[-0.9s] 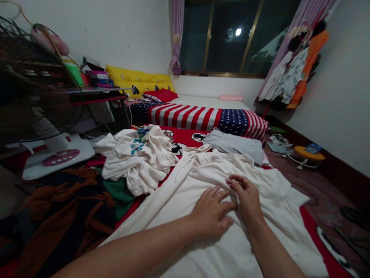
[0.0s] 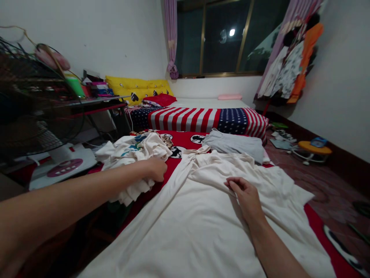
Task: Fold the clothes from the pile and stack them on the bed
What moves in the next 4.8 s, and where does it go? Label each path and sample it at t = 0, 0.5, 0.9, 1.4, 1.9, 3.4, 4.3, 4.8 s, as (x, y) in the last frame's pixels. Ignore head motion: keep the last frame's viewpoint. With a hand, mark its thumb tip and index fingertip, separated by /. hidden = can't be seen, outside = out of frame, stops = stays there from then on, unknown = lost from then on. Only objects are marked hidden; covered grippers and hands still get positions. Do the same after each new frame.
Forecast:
white T-shirt with pink and yellow lettering: (208, 212) (209, 211) (203, 209) (210, 211) (210, 212) (206, 211) (217, 206) (213, 202)
left hand: (164, 176)/(162, 175) (194, 158)/(192, 153) (172, 140)/(172, 139) (199, 147)/(199, 148) (193, 160)/(195, 154) (204, 176)/(202, 166) (205, 177)/(199, 162) (206, 177)/(201, 164)
right hand: (229, 181)/(228, 179) (229, 180)/(228, 179) (228, 180)/(227, 179) (229, 180)/(227, 179) (228, 180)/(227, 179) (225, 181)/(226, 179) (252, 150)/(256, 146) (208, 145)/(208, 139)

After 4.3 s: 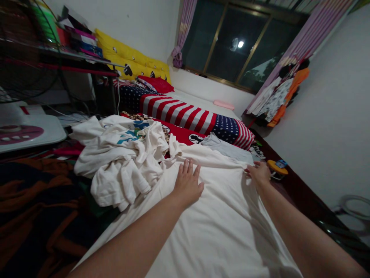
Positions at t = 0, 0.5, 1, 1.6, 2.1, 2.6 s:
right hand: (249, 163)/(252, 160) (208, 149)/(208, 143) (203, 144)/(206, 137) (252, 206)/(249, 196) (266, 188)/(266, 188) (277, 198)/(277, 195)

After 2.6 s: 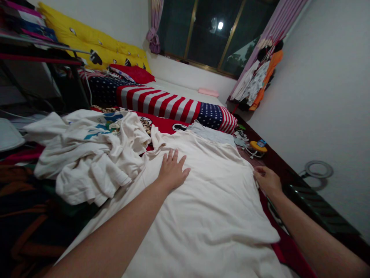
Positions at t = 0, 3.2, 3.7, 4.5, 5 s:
white T-shirt with pink and yellow lettering: (194, 197) (193, 188) (187, 190) (206, 218) (205, 204)
right hand: (254, 171)/(254, 169) (157, 132)/(161, 134) (157, 131)/(158, 129) (199, 130)/(201, 116) (210, 154)/(212, 145)

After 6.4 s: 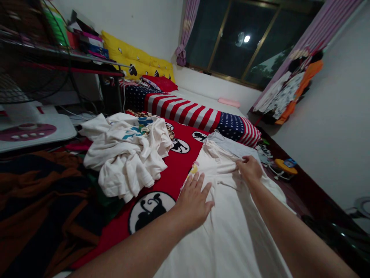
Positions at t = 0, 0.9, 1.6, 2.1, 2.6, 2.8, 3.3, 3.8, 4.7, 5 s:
white T-shirt with pink and yellow lettering: (228, 208) (226, 204) (230, 209) (232, 210) (231, 210) (231, 209) (229, 219) (241, 248) (239, 239) (233, 223)
right hand: (240, 160)/(242, 157) (218, 149)/(219, 149) unknown

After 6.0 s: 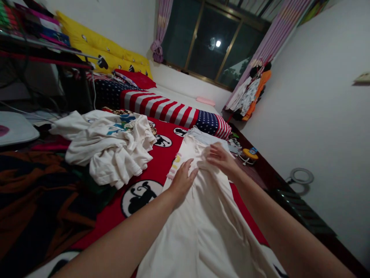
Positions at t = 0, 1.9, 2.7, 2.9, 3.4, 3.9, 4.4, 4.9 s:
white T-shirt with pink and yellow lettering: (199, 197) (190, 185) (198, 186) (198, 183) (196, 182) (196, 179) stops
left hand: (197, 170)/(196, 159) (204, 136)/(201, 136) (217, 217)/(215, 186) (217, 217)/(215, 185) (218, 216)/(214, 187) stops

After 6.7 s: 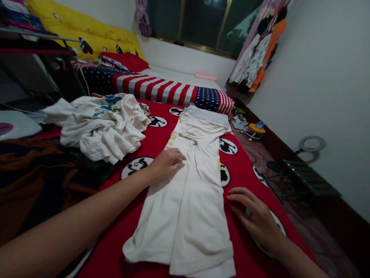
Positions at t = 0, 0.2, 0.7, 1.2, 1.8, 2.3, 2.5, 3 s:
white T-shirt with pink and yellow lettering: (192, 166) (192, 168) (192, 166) (194, 194) (194, 167) (192, 168) (193, 169) (188, 169)
left hand: (182, 162)/(187, 162) (164, 170)/(171, 173) (156, 199)/(163, 202) (155, 240)/(158, 237) (179, 145)/(173, 139) (198, 139)/(203, 134) (213, 145)/(218, 141) (211, 134)/(212, 135)
right hand: (234, 207)/(227, 200) (238, 220)/(229, 210) (216, 212)/(204, 211) (234, 225)/(234, 236) (218, 158)/(218, 157) (214, 153)/(214, 146) (213, 155)/(211, 146) (215, 156)/(212, 150)

